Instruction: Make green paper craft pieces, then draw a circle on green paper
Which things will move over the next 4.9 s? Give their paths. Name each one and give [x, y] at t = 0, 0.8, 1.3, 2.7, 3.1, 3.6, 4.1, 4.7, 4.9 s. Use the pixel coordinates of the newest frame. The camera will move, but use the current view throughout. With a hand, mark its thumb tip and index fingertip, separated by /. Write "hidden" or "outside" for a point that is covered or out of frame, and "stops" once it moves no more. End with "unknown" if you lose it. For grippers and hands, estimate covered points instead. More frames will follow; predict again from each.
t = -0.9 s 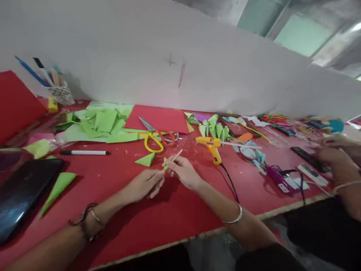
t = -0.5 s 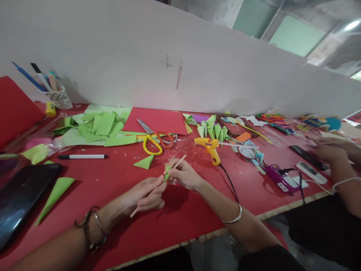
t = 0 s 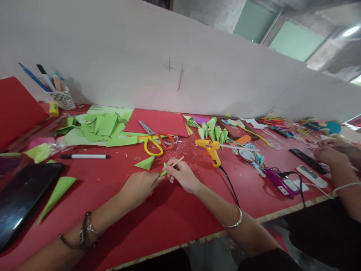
thin wooden stick: [164, 174] [164, 173] [164, 174] [162, 181] [165, 173] [159, 179] [165, 168] [165, 160] [162, 156]
small green paper piece: [164, 171] [165, 173] [165, 173] [169, 172] [166, 171] [166, 171] [165, 168] [149, 167] [144, 165]
left hand: [162, 177]/[155, 187] [166, 176]/[163, 188] [164, 172]/[158, 187] unknown
right hand: [164, 168]/[167, 171] [165, 169]/[167, 171] [165, 170]/[166, 172] [169, 168]/[169, 172] [167, 164]/[166, 170] [169, 165]/[165, 170] [176, 154]/[169, 160] [180, 149]/[175, 154] [187, 146]/[182, 151]

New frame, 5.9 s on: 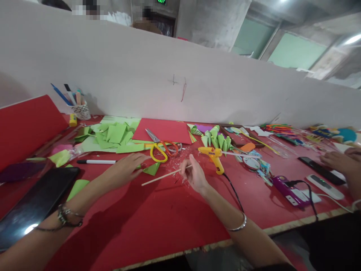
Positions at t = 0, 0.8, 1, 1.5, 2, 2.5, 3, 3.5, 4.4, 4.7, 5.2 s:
thin wooden stick: [165, 176] [164, 175] [164, 179] [162, 183] [160, 187] [160, 187] [159, 188] [156, 188] [157, 188] [156, 188] [152, 191]
small green paper triangle: [152, 169] [157, 175] [158, 185] [159, 186] [159, 186] [158, 184] [160, 183] [157, 180] stops
left hand: [143, 168]/[150, 160] [161, 170]/[157, 174] [161, 178]/[157, 183] [159, 179]/[160, 181] [159, 181]/[161, 184] [159, 193]/[157, 190] [157, 192]/[158, 189] [157, 189]/[156, 188] [154, 189]/[153, 193] [156, 188]/[154, 192] [156, 186]/[152, 185]
right hand: [190, 155]/[183, 175] [178, 163]/[171, 175] [171, 171]/[169, 173] [167, 184]/[165, 182] [163, 193]/[161, 188] [162, 190]/[165, 189] [163, 193]/[160, 186] [163, 186]/[165, 188] [160, 188]/[160, 189] stops

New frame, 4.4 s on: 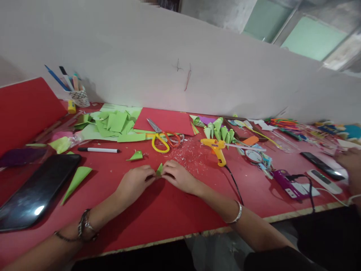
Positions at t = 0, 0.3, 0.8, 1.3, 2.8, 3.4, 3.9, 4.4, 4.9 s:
small green paper triangle: [160, 171] [159, 171] [159, 170] [157, 170] [157, 176] [156, 174] [157, 169] [160, 163] [163, 162]
left hand: [155, 178]/[154, 181] [157, 177]/[155, 181] [158, 175]/[153, 174] [153, 178]/[151, 181] [151, 176]/[153, 180] [150, 179]/[151, 181] [154, 174]/[153, 177] [162, 170]/[157, 182] [165, 168]/[161, 182]
right hand: [161, 177]/[161, 178] [163, 175]/[161, 176] [161, 176]/[162, 177] [160, 176]/[159, 175] [159, 177]/[160, 177] [159, 177]/[158, 177] [161, 172]/[161, 173] [167, 175]/[161, 174] [169, 169]/[166, 167]

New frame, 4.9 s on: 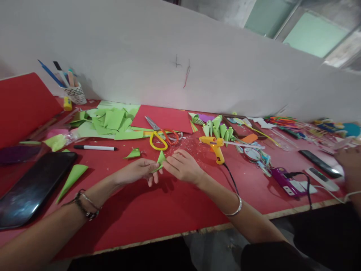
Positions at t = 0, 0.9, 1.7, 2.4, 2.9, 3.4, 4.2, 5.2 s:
thin wooden stick: [156, 170] [149, 186] [157, 174] [158, 167] [157, 163] [156, 158] [157, 151] [155, 157]
small green paper triangle: [161, 160] [160, 169] [162, 164] [163, 161] [163, 166] [155, 151] [158, 156] [157, 163]
left hand: [163, 166]/[159, 180] [164, 177]/[158, 193] [164, 171]/[160, 187] [161, 166]/[155, 178] [159, 171]/[154, 175] [160, 153]/[159, 163] [161, 156]/[163, 157] [159, 159]/[155, 170]
right hand: [167, 167]/[164, 165] [167, 177]/[167, 177] [170, 169]/[170, 170] [164, 166]/[169, 165] [165, 169]/[169, 177] [168, 154]/[170, 155] [166, 158]/[166, 169] [161, 164]/[162, 170]

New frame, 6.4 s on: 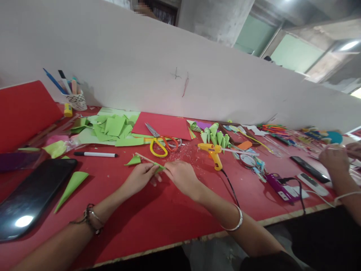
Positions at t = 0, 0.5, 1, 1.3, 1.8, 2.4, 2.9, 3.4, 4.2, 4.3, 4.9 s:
thin wooden stick: [158, 165] [156, 165] [154, 163] [154, 166] [155, 163] [155, 165] [156, 161] [156, 165] [158, 166] [157, 167] [149, 166]
left hand: [161, 166]/[160, 179] [160, 168]/[156, 180] [160, 164]/[158, 180] [159, 168]/[152, 182] [160, 166]/[158, 179] [159, 168]/[151, 182] [160, 164]/[155, 175] [160, 165]/[152, 179] [162, 168]/[154, 181] [162, 168]/[153, 181] [155, 163]/[150, 177]
right hand: [165, 170]/[168, 172] [162, 173]/[162, 186] [165, 170]/[167, 172] [163, 172]/[163, 183] [166, 170]/[169, 174] [161, 173]/[165, 181] [163, 167]/[169, 170] [163, 170]/[168, 174] [164, 173]/[168, 177] [163, 173]/[169, 176] [165, 171]/[164, 173]

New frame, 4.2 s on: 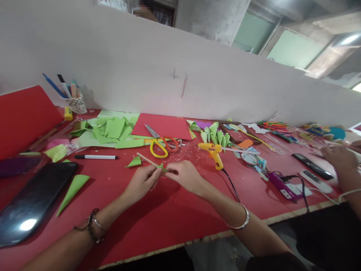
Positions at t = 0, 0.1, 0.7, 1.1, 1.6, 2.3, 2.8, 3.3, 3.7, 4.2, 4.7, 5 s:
thin wooden stick: [159, 167] [158, 168] [149, 168] [157, 186] [153, 174] [150, 160] [159, 156] [155, 133] [151, 139] hidden hidden hidden
small green paper triangle: [162, 169] [160, 170] [158, 169] [159, 172] [160, 175] [155, 165] [159, 170] [159, 170] [159, 170] [165, 172] [159, 168] [158, 166]
left hand: [162, 169]/[156, 183] [162, 170]/[154, 183] [156, 164]/[151, 179] [165, 183]/[156, 193] [160, 169]/[156, 177] [153, 158]/[153, 165] [143, 152]/[146, 151] [147, 159]/[148, 154] [140, 162]/[140, 151] [156, 170]/[158, 162] [161, 172]/[162, 170] [158, 169]/[158, 168]
right hand: [165, 174]/[169, 178] [164, 174]/[170, 177] [166, 172]/[165, 174] [167, 188]/[172, 192] [170, 175]/[169, 178] [165, 172]/[155, 164] [173, 162]/[164, 155] [164, 139]/[164, 142] [162, 142]/[159, 140] [168, 169]/[167, 170] [166, 170]/[164, 168] [162, 174]/[160, 177]

